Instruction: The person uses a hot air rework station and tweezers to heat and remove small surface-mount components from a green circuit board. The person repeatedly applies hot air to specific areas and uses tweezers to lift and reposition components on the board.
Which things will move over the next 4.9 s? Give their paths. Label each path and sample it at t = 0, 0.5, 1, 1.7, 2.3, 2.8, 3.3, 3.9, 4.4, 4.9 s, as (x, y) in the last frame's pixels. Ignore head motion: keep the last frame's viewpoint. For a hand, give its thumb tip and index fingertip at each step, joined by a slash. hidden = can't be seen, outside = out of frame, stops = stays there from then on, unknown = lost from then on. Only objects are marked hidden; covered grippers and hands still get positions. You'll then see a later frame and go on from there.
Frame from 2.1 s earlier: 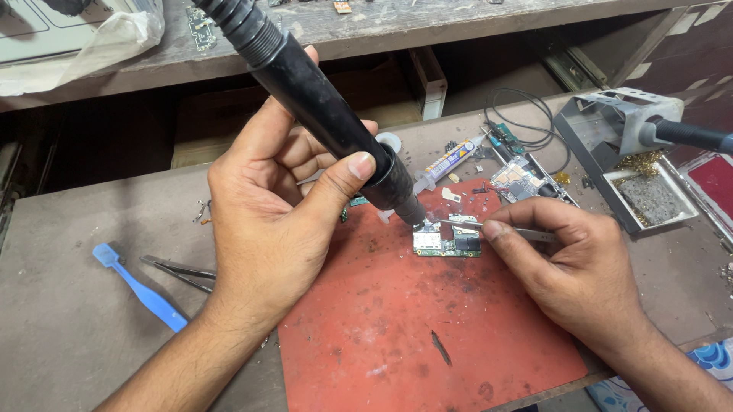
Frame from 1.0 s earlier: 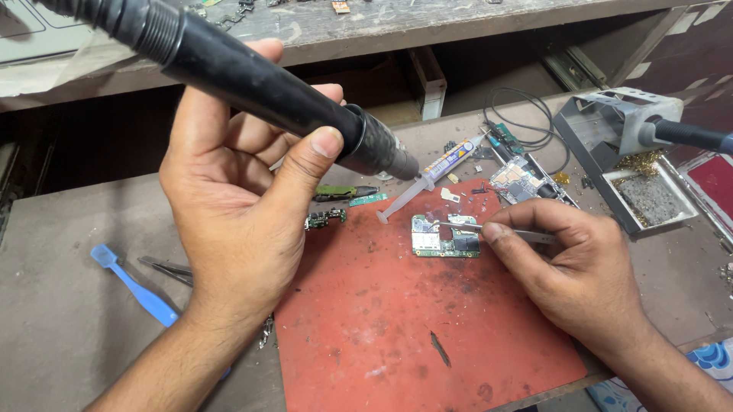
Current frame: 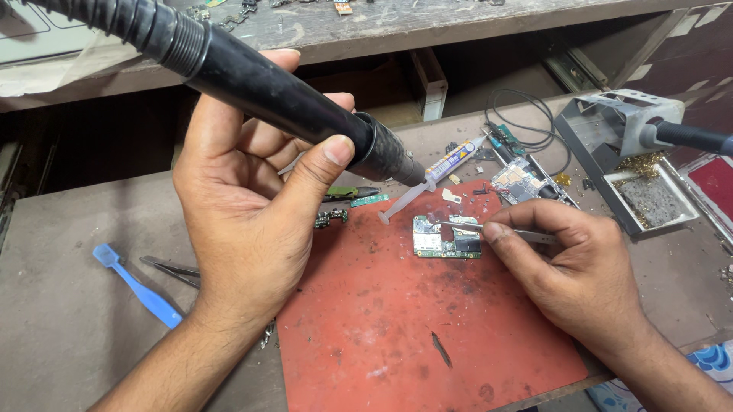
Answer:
black hot air gun handle: (289, 104) (289, 106) (297, 108) (301, 110) (342, 130) (353, 138) (344, 129) stops
silver curved-tip tweezers: (502, 232) (504, 232) (515, 226) (515, 215) (537, 190) (572, 201) (579, 219) (572, 207) (545, 211) (543, 210)
left hand: (345, 140)/(286, 56) (347, 143)/(288, 56) (350, 148)/(291, 56) (355, 150)/(295, 53) (384, 174)/(341, 72) (391, 186)/(352, 81) (385, 176)/(343, 79) (379, 175)/(338, 77) stops
right hand: (494, 233)/(490, 226) (496, 232)/(492, 226) (504, 225)/(499, 222) (516, 220)/(510, 214) (542, 201)/(533, 177) (570, 209)/(564, 196) (583, 221)/(579, 205) (573, 215)/(574, 192) (533, 213)/(536, 197) (528, 216)/(531, 200)

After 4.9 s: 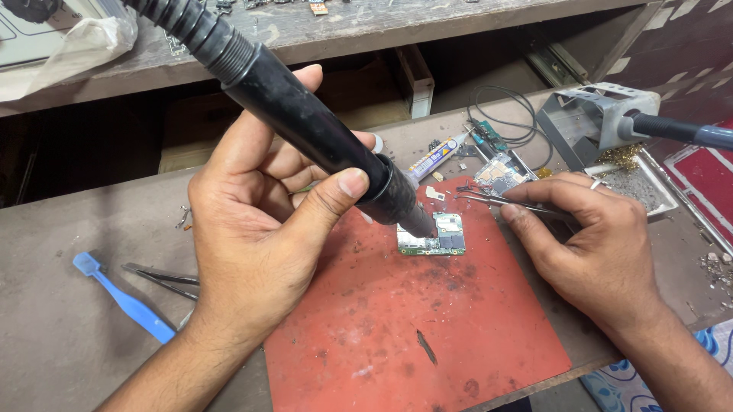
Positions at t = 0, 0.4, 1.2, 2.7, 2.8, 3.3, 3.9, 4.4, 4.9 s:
silver curved-tip tweezers: (523, 206) (522, 206) (555, 192) (513, 228) (512, 229) (501, 233) stops
left hand: (358, 177)/(311, 82) (350, 175)/(306, 71) (353, 175)/(305, 72) (349, 169)/(300, 75) (347, 169)/(299, 76) (349, 179)/(302, 77) (358, 182)/(302, 74) (348, 178)/(287, 66) (362, 187)/(308, 75)
right hand: (510, 212)/(512, 196) (509, 212)/(511, 196) (579, 199)/(562, 190) (514, 234)/(508, 219) (510, 237)/(506, 222) (500, 242)/(496, 227) stops

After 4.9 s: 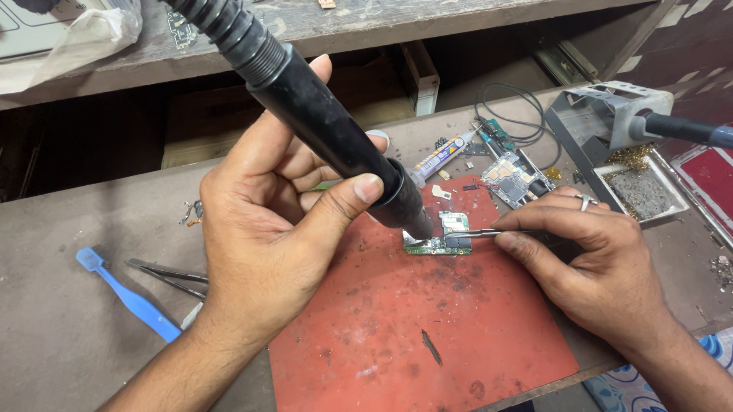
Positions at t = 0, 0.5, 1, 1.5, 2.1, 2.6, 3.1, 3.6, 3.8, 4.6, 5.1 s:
black hot air gun handle: (332, 134) (341, 140) (269, 97) (284, 104) (286, 106) (288, 107) (289, 108) (288, 107) (291, 109) (297, 112) (298, 114)
left hand: (370, 180)/(318, 65) (381, 185)/(329, 65) (321, 138)/(231, 21) (335, 141)/(256, 24) (336, 144)/(257, 28) (337, 143)/(259, 28) (337, 145)/(260, 28) (337, 146)/(261, 31) (340, 145)/(263, 27) (342, 153)/(267, 37) (346, 150)/(271, 35)

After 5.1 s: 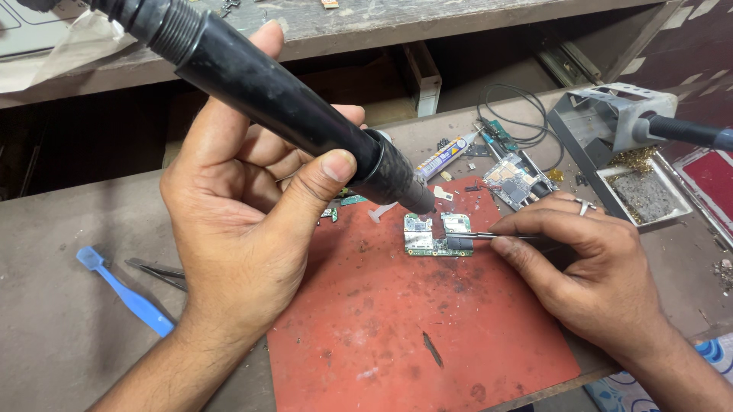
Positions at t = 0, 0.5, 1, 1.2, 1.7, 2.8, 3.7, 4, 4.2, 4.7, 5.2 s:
left hand: (344, 152)/(269, 37) (344, 153)/(270, 36) (347, 155)/(274, 37) (346, 154)/(273, 37) (346, 155)/(273, 35) (350, 158)/(277, 38) (349, 156)/(279, 37) stops

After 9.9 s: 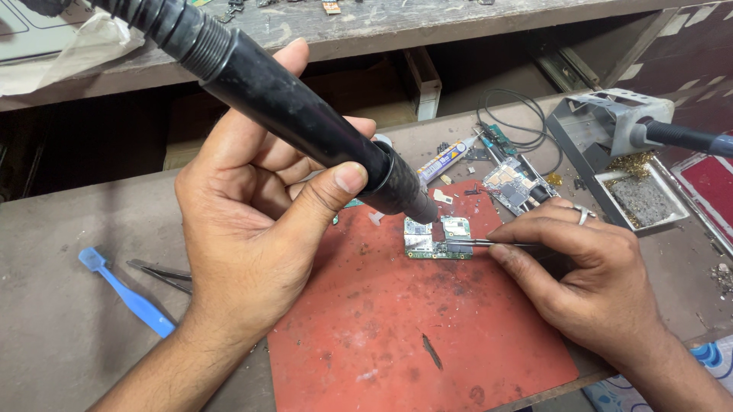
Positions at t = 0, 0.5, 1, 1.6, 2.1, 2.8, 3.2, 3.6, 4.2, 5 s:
black hot air gun handle: (314, 127) (314, 128) (315, 130) (319, 132) (338, 139) (340, 144) (341, 144) (340, 144) (341, 144) (329, 134)
left hand: (354, 167)/(292, 49) (356, 168)/(294, 50) (355, 170)/(299, 51) (357, 173)/(302, 57) (372, 187)/(328, 70) (375, 189)/(329, 70) (375, 191)/(331, 72) (374, 191)/(330, 71) (376, 191)/(330, 71) (365, 182)/(317, 63)

